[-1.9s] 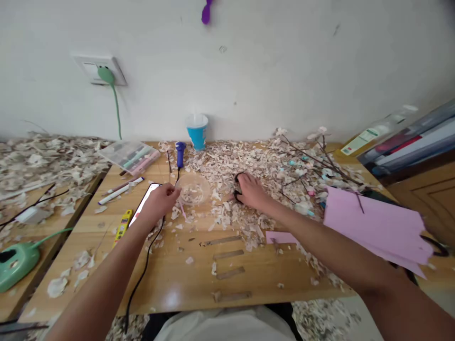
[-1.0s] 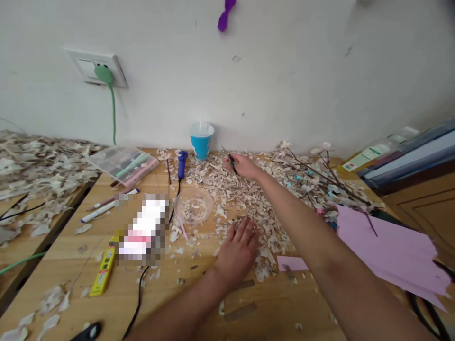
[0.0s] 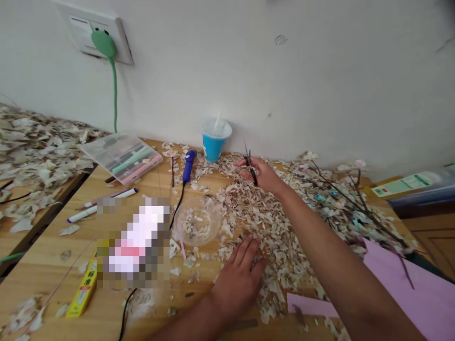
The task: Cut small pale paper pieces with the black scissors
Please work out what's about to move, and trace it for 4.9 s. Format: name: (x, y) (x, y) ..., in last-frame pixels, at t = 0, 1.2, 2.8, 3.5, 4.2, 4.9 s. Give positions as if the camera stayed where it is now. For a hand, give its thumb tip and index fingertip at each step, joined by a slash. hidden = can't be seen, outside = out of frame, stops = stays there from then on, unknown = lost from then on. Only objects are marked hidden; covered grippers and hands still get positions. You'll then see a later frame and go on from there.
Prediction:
black-handled scissors: (250, 166) (308, 172) (289, 183) (273, 211) (271, 213) (258, 190)
left hand: (260, 277)/(266, 261) (252, 266)/(267, 243) (258, 271)/(270, 265) (258, 267)/(269, 263) stops
right hand: (240, 174)/(237, 167) (295, 169)/(272, 164) (275, 182)/(274, 174) (272, 202)/(271, 196) (267, 207)/(268, 199) (251, 185)/(253, 178)

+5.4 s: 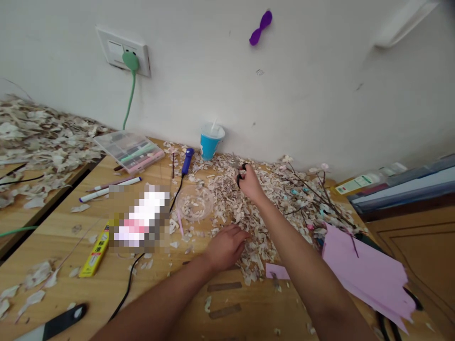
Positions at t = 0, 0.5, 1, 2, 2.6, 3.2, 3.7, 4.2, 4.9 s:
black-handled scissors: (240, 175) (227, 177) (261, 200) (300, 188) (259, 199) (247, 205) (247, 208) (246, 206) (253, 197)
small pale paper piece: hidden hidden hidden (250, 188) (244, 181) (239, 178) (240, 183) (236, 180) (234, 175)
left hand: (242, 242)/(250, 240) (242, 244)/(251, 240) (234, 222)/(238, 212) (259, 188)/(248, 191) (252, 182)/(236, 184) (248, 177)/(238, 179) (248, 180)/(237, 184) (240, 178)/(234, 181) (240, 175)/(232, 174)
right hand: (232, 173)/(235, 167) (220, 174)/(222, 169) (248, 197)/(250, 193) (281, 189)/(286, 174) (251, 212)/(252, 200) (242, 217)/(243, 216) (242, 215)/(241, 218) (244, 212)/(247, 218) (247, 206)/(246, 205)

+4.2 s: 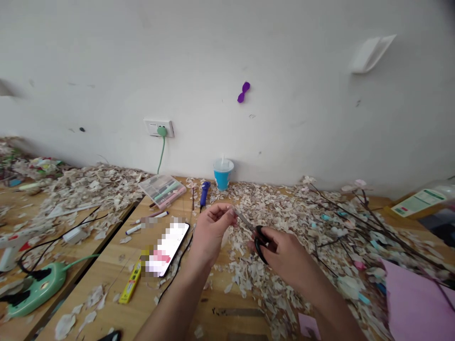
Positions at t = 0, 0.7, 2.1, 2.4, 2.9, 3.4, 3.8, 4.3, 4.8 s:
black-handled scissors: (255, 235) (262, 226) (254, 232) (255, 232) (254, 232) (255, 230) (255, 231) (255, 230) (257, 228)
right hand: (252, 242)/(258, 249) (255, 235)/(257, 234) (251, 243)/(254, 244) (253, 240)/(253, 242) (255, 240)/(254, 239) (256, 237)/(254, 235) (255, 238)/(254, 240) (258, 238)/(253, 236) (260, 236)/(256, 234)

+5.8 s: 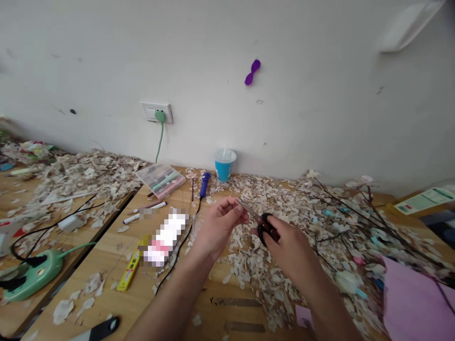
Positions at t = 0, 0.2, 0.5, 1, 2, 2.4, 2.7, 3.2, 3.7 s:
black-handled scissors: (260, 223) (261, 223) (260, 222) (259, 222) (260, 222) (262, 223) (262, 224) (263, 222) (272, 217)
right hand: (264, 229)/(261, 229) (264, 229)/(263, 231) (264, 229)/(260, 227) (264, 230)/(260, 228) (265, 230)/(264, 232) (265, 231)/(265, 233) (265, 230)/(265, 233) (267, 230)/(266, 232) (274, 226)/(271, 227)

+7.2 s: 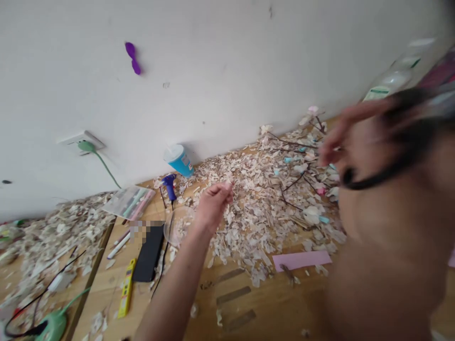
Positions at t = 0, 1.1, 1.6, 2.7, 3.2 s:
black-handled scissors: (402, 137) (218, 195) (216, 194) stops
small pale paper piece: (230, 184) (181, 180) (187, 181) (181, 181) (182, 181)
left hand: (228, 181)/(226, 188) (179, 179)/(181, 180) (190, 180)/(186, 182) (181, 180)/(187, 182) (182, 180)/(188, 181)
right hand: (361, 128)/(326, 123) (218, 200)/(220, 196) (218, 200)/(219, 201) (218, 198)/(219, 197) (218, 198)/(220, 194)

